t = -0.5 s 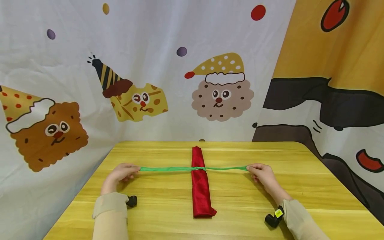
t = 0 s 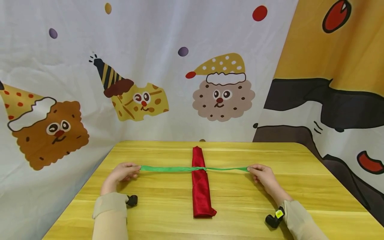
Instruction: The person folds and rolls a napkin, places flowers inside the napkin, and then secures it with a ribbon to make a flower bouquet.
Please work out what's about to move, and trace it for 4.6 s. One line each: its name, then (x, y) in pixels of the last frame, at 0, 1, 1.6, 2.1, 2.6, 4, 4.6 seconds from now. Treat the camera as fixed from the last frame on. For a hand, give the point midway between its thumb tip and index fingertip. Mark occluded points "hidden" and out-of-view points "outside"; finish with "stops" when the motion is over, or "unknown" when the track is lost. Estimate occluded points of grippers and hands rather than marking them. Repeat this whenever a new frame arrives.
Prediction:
left hand: (141, 169) (138, 168) (137, 167) (134, 166) (128, 167) (127, 167) (133, 167)

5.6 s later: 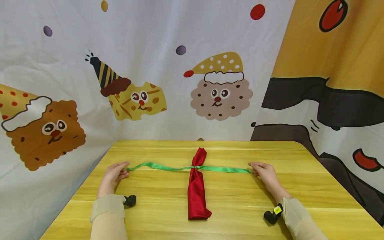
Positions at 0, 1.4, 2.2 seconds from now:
left hand: (129, 164) (122, 148) (123, 144)
right hand: (253, 164) (261, 152) (265, 152)

